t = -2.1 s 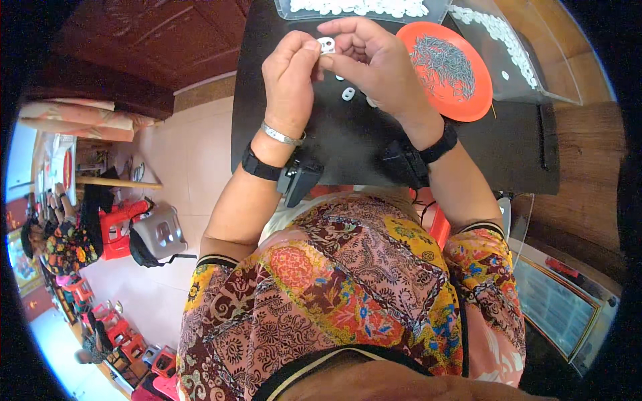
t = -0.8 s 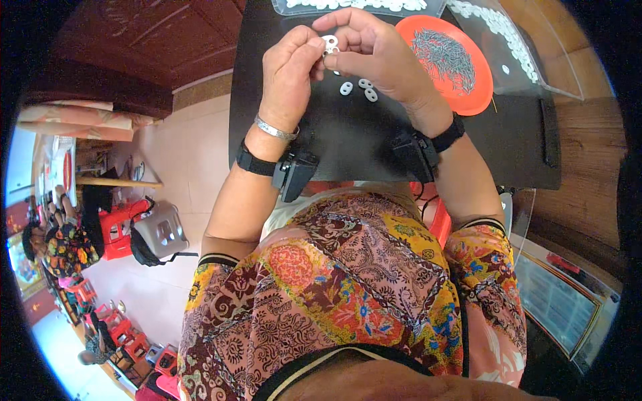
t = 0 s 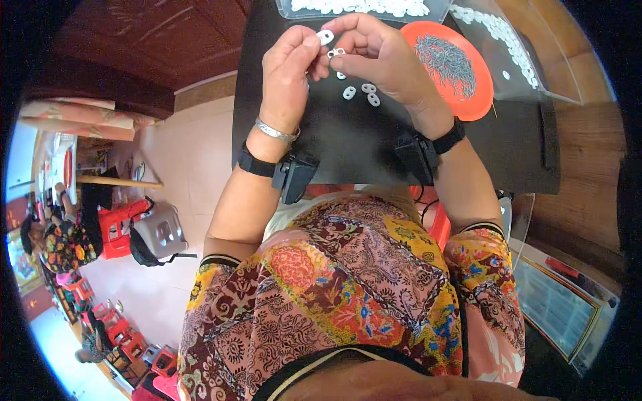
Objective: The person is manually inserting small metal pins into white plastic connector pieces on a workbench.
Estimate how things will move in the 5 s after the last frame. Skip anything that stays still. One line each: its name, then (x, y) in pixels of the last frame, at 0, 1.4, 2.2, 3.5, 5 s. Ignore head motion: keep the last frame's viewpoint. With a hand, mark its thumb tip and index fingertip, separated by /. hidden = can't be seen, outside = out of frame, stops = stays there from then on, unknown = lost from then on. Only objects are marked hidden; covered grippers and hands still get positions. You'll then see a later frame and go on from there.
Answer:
white oval plastic connector: (325, 37) (336, 46) (324, 49) (313, 33) (325, 42)
thin wooden toothpick: (495, 112) (495, 112) (495, 112) (519, 117) (333, 46)
left hand: (313, 37)/(326, 49) (330, 45)/(322, 50) (321, 43)/(333, 56) (303, 32)/(317, 43) (318, 40)/(324, 55)
right hand: (333, 61)/(324, 35) (350, 47)/(346, 40) (335, 47)/(334, 45) (520, 122)/(521, 115) (345, 39)/(340, 35)

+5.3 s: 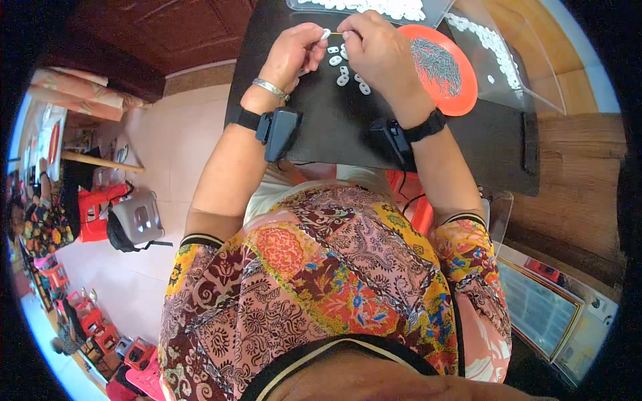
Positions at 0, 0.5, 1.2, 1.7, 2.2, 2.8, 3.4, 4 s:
thin wooden toothpick: (337, 33) (330, 37) (336, 38) (319, 44) (325, 38) (328, 42) (329, 41) hidden
left hand: (320, 30)/(323, 45) (316, 31)/(318, 47) (324, 33)/(323, 49) (320, 31)/(323, 44) (315, 29)/(324, 44) (317, 33)/(327, 38) (314, 30)/(325, 33) (321, 25)/(326, 28)
right hand: (347, 31)/(344, 27) (337, 36)/(333, 33) (346, 38)/(347, 39) (328, 42)/(324, 39) (338, 32)/(339, 33) (341, 33)/(344, 36) (340, 38)/(336, 35) (329, 34)/(325, 37)

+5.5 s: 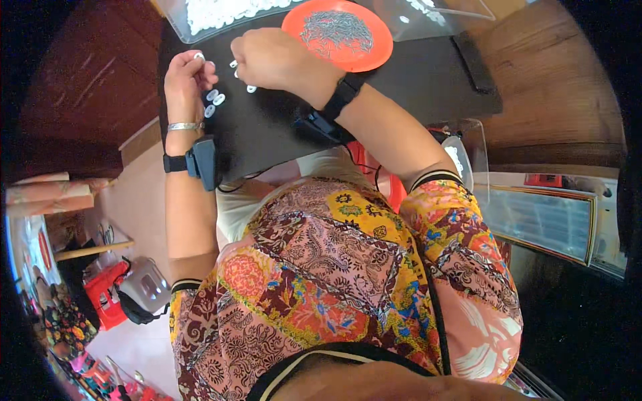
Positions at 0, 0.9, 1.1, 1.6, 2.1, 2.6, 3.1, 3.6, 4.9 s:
white oval plastic connector: (199, 56) (194, 62) (202, 57) (208, 53) (206, 51) (208, 52) (218, 53) (220, 57) (235, 56)
left hand: (198, 58)/(202, 54) (193, 64)/(197, 60) (198, 58)/(203, 57) (206, 53)/(212, 57) (203, 51)/(211, 52) (203, 51)/(211, 52) (212, 53)/(220, 54) (218, 57)/(224, 56) (234, 57)/(240, 65)
right hand: (242, 66)/(247, 60) (409, 58)/(411, 53) (407, 46)/(408, 44) (269, 55)/(268, 50) (264, 57)/(261, 55) (265, 56)/(262, 55) (263, 52)/(262, 47) (258, 65)/(252, 67) (244, 60)/(238, 50)

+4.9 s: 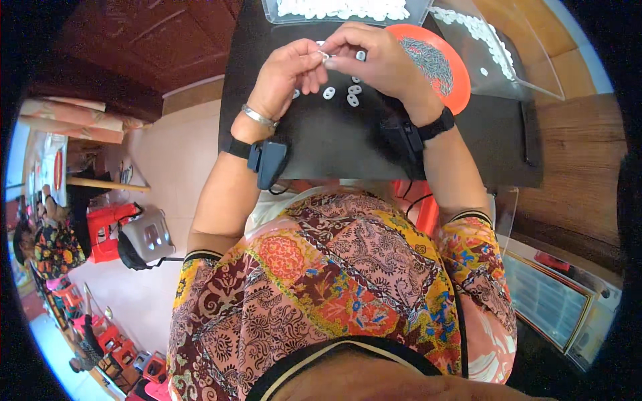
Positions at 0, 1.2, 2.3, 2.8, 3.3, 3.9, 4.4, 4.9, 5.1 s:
white oval plastic connector: (322, 54) (318, 52) (319, 56) (314, 53) (318, 56) (314, 55) (277, 35) (255, 32) (264, 32)
small metal pin: (326, 55) (328, 42) (320, 50) (322, 47) (321, 52) (317, 50) (300, 43) (309, 34) (313, 30)
left hand: (321, 54)/(324, 64) (317, 55)/(321, 61) (321, 60)/(323, 68) (314, 56)/(317, 65) (320, 59)/(320, 68) (316, 57)/(319, 67) (276, 38)/(284, 45) (254, 33)/(262, 36) unknown
right hand: (331, 62)/(327, 50) (337, 39)/(329, 38) (325, 49)/(325, 53) (334, 40)/(323, 38) (328, 52)/(328, 51) (325, 51)/(325, 50) (360, 22)/(357, 23) (307, 37)/(306, 35) (305, 38)/(305, 35)

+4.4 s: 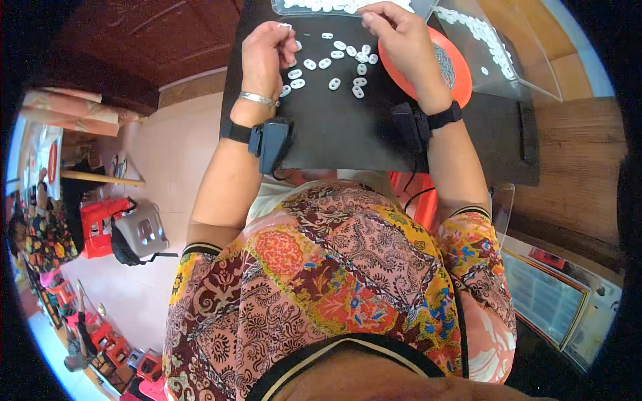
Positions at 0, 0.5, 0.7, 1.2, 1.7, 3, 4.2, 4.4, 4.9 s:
white oval plastic connector: (285, 26) (262, 22) (272, 22) (300, 24) (324, 39) (330, 48) (328, 48) (327, 48) (281, 26)
small metal pin: (307, 35) (317, 26) (321, 23) (331, 14) (337, 31) (332, 42) (330, 42) (315, 34) (283, 19)
left hand: (284, 28)/(292, 35) (261, 23)/(269, 27) unknown
right hand: (369, 17)/(365, 18) (312, 30)/(311, 29) (310, 31)/(310, 29) (333, 20)/(332, 14) (345, 29)/(337, 31) (333, 43)/(340, 46) (334, 43)/(335, 43) (329, 44)/(334, 47) (353, 26)/(350, 27)

